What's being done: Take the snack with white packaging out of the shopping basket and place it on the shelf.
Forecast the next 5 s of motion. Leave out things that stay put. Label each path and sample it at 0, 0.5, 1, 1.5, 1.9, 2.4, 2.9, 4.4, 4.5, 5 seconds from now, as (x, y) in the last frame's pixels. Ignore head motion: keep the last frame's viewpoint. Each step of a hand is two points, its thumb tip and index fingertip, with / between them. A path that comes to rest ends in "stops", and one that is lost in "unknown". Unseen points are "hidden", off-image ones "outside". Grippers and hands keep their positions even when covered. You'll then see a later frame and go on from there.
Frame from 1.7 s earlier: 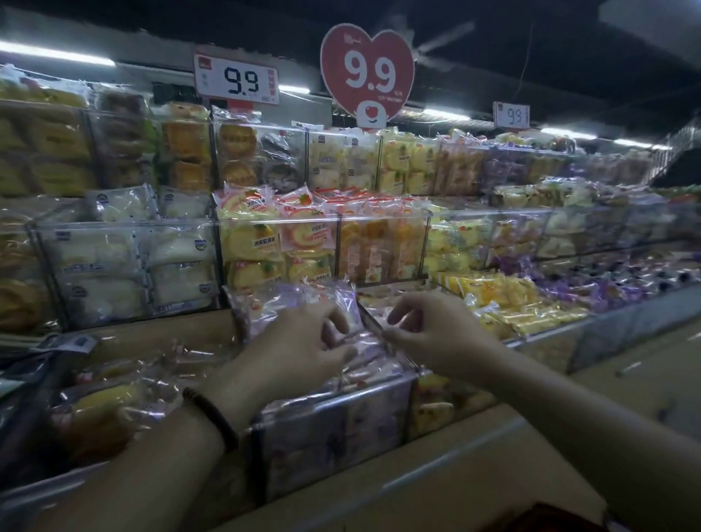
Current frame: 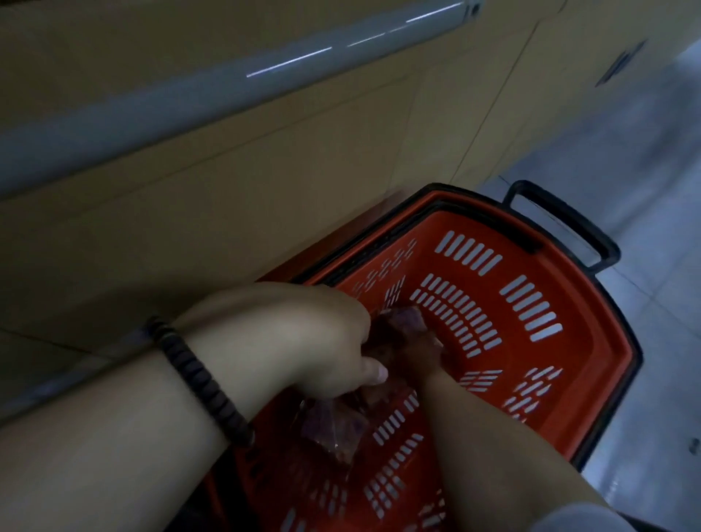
white snack pack with purple print: (381, 386) (412, 388) (612, 372) (677, 252) hidden hidden hidden hidden hidden hidden
white snack pack with purple print: (403, 327) (430, 309) (609, 195) outside outside (639, 124) (606, 322) hidden hidden hidden
left hand: (396, 368)/(367, 339) (375, 357)/(351, 316) (464, 377)/(462, 333) (488, 242)/(515, 210) (543, 148)/(526, 130) (564, 156)/(541, 136) (602, 256)/(580, 177) unknown
right hand: (392, 349)/(397, 323) (440, 346)/(467, 370) (610, 283)/(557, 316) outside/(683, 177) outside outside (628, 293)/outside unknown

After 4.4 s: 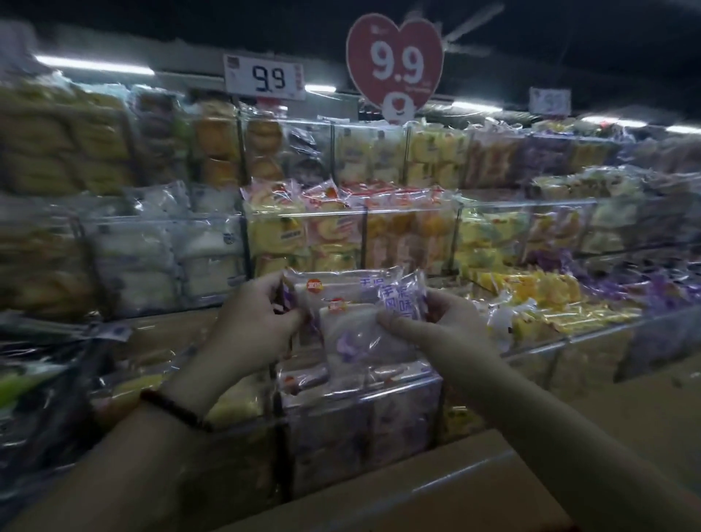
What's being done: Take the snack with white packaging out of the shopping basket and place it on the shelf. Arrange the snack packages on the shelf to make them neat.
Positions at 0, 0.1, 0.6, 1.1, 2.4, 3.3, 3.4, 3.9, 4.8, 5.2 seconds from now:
white snack pack with purple print: (334, 291) (328, 291) (309, 313) (296, 303) hidden hidden hidden hidden (308, 285) (308, 285)
white snack pack with purple print: (370, 330) (367, 330) (368, 305) (357, 301) hidden hidden hidden (371, 309) stops
white snack pack with purple print: outside outside outside outside outside outside outside outside (333, 327) (309, 328)
left hand: (308, 309)/(308, 300) (302, 301)/(289, 278) (312, 339)/(302, 294) (319, 349)/(321, 293) outside outside outside outside (307, 310)/(317, 287) (299, 358)/(303, 316)
right hand: (385, 321)/(389, 312) (373, 318)/(379, 312) (373, 294)/(388, 298) (346, 320)/(359, 309) outside outside outside outside (360, 315)/(376, 313) (332, 325)/(348, 317)

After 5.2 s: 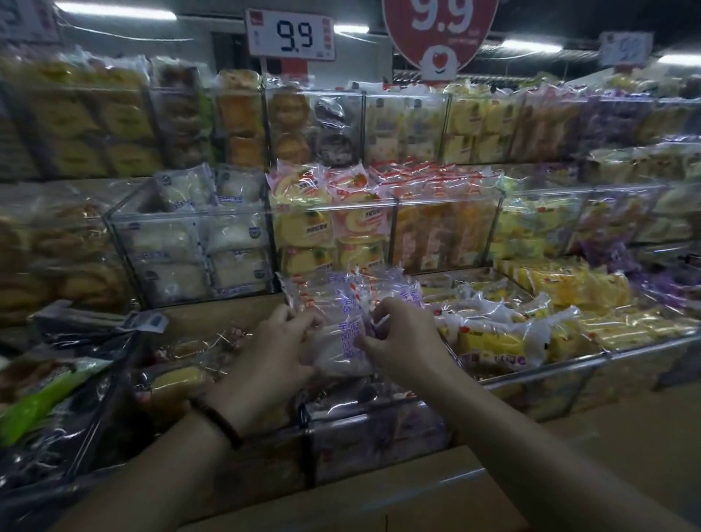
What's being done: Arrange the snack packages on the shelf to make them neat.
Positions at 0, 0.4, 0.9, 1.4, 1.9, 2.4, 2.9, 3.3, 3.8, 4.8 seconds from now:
white snack pack with purple print: (390, 298) (390, 298) (390, 298) (390, 298) (390, 298) (390, 298) (390, 298) (412, 326) (402, 325) (402, 325)
white snack pack with purple print: hidden (326, 283) (335, 284) (334, 287) (332, 287) (335, 287) (339, 294) stops
left hand: (323, 366)/(328, 323) (324, 265)/(319, 265) (345, 281)/(348, 267) (342, 295)/(340, 273) (334, 287)/(340, 268) (338, 293)/(339, 270) (345, 293)/(348, 283) (340, 308)/(337, 301) (336, 290)/(337, 283) (334, 297)/(356, 266)
right hand: (357, 336)/(373, 329) (390, 264)/(394, 270) (371, 286)/(362, 276) (368, 281)/(364, 273) (372, 261)/(357, 251) (372, 274)/(366, 263) (378, 286)/(368, 280) (385, 312)/(386, 304) (374, 288)/(375, 286) (375, 285)/(364, 268)

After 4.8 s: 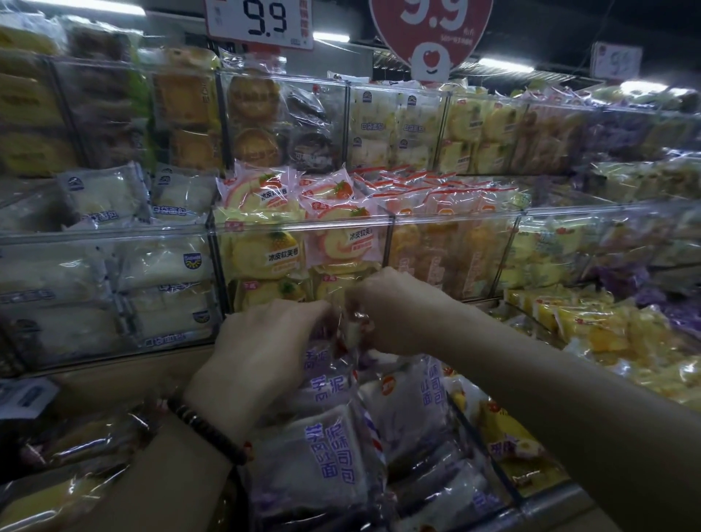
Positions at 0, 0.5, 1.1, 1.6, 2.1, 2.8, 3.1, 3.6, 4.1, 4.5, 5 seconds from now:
white snack pack with purple print: (314, 395) (314, 395) (314, 395) (310, 394) (310, 379) (312, 388) (287, 396) (287, 396) (287, 396) (287, 396) hidden
white snack pack with purple print: (405, 401) (405, 401) (405, 401) (393, 384) (391, 351) (388, 356) (402, 371) (399, 371) (403, 363) (403, 363) (389, 351)
white snack pack with purple print: (305, 463) (305, 463) (305, 463) (305, 463) (305, 463) (305, 463) (301, 446) (300, 413) (300, 400) (302, 405) (317, 400)
left hand: (306, 356)/(338, 311) (303, 341)/(317, 317) (320, 345)/(322, 327) (323, 383)/(334, 349) (309, 376)/(310, 356) (313, 368)/(306, 341) (301, 484)/(286, 408) (279, 461)/(265, 411) (259, 455)/(274, 377) (267, 444)/(271, 387) (354, 432)/(357, 326)
right hand: (365, 335)/(350, 310) (378, 322)/(385, 303) (381, 340)/(386, 320) (408, 402)/(366, 359) (388, 340)/(380, 310) (373, 362)/(389, 302) (346, 438)/(361, 355) (344, 448)/(341, 370) (341, 438)/(343, 357) (345, 443)/(343, 350) (373, 392)/(368, 309)

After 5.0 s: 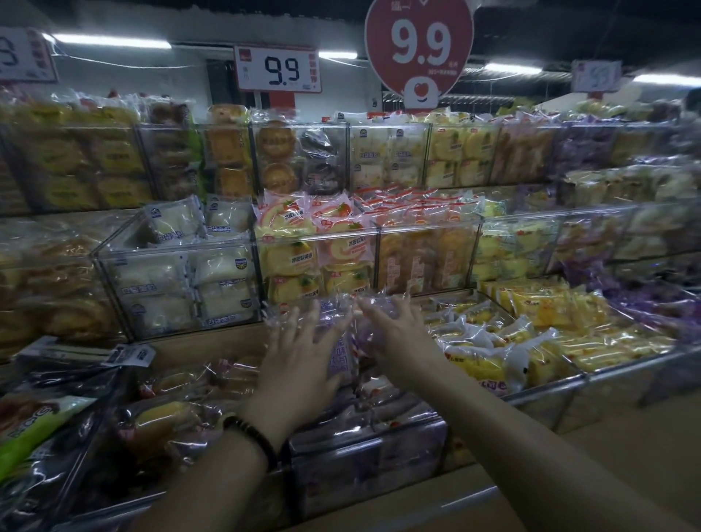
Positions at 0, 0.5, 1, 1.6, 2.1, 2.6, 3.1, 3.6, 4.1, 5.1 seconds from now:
white snack pack with purple print: (378, 324) (379, 328) (339, 346) stops
yellow toast roll pack: hidden hidden (479, 311) (475, 314) (475, 304) (474, 313) (466, 317) hidden hidden hidden
yellow toast roll pack: hidden hidden (435, 316) (445, 333) (445, 333) (446, 332) (446, 332) (447, 333) (448, 326) (438, 331)
yellow toast roll pack: hidden hidden (511, 335) (511, 335) (511, 335) (511, 335) (511, 335) (511, 335) (509, 330) (487, 323)
left hand: (349, 366)/(349, 299) (378, 350)/(368, 293) (444, 291)/(443, 286) (447, 312)/(447, 308) (437, 313)/(440, 302) (432, 310)/(440, 302) (433, 314)/(440, 305) (465, 320)/(465, 313) (453, 330)/(454, 320) (451, 331)/(451, 320)
right hand: (363, 346)/(359, 292) (388, 349)/(369, 294) (492, 297)/(481, 294) (472, 319)/(460, 317) (467, 295)/(452, 287) (464, 301)/(448, 292) (460, 311)/(447, 305) (500, 323)/(472, 317) (483, 321)/(470, 314) (470, 299)/(456, 298)

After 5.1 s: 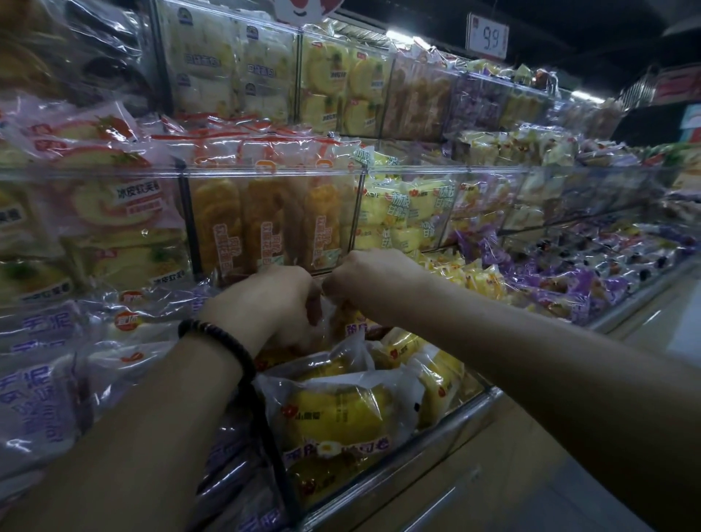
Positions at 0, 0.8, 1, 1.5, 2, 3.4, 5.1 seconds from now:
yellow toast roll pack: (294, 342) (314, 337) (313, 337) (293, 349) hidden hidden hidden
yellow toast roll pack: (323, 364) (323, 364) (323, 364) (323, 364) (339, 359) (341, 361) (350, 379)
yellow toast roll pack: (438, 378) (438, 378) (438, 378) (438, 378) (438, 378) (438, 378) (420, 360)
yellow toast roll pack: (340, 417) (340, 417) (340, 417) (340, 417) (340, 417) (340, 417) (327, 426)
left hand: (316, 339)/(318, 321) (306, 337)/(317, 330) (303, 337)/(323, 325) (325, 329)/(343, 317) (341, 367)/(339, 348) (347, 378)/(329, 362) (392, 422)/(323, 370)
right hand: (345, 286)/(327, 285) (361, 329)/(347, 313) (363, 327)/(337, 308) (400, 308)/(370, 301) (397, 350)/(366, 329) (375, 347)/(356, 325) (410, 359)/(383, 328)

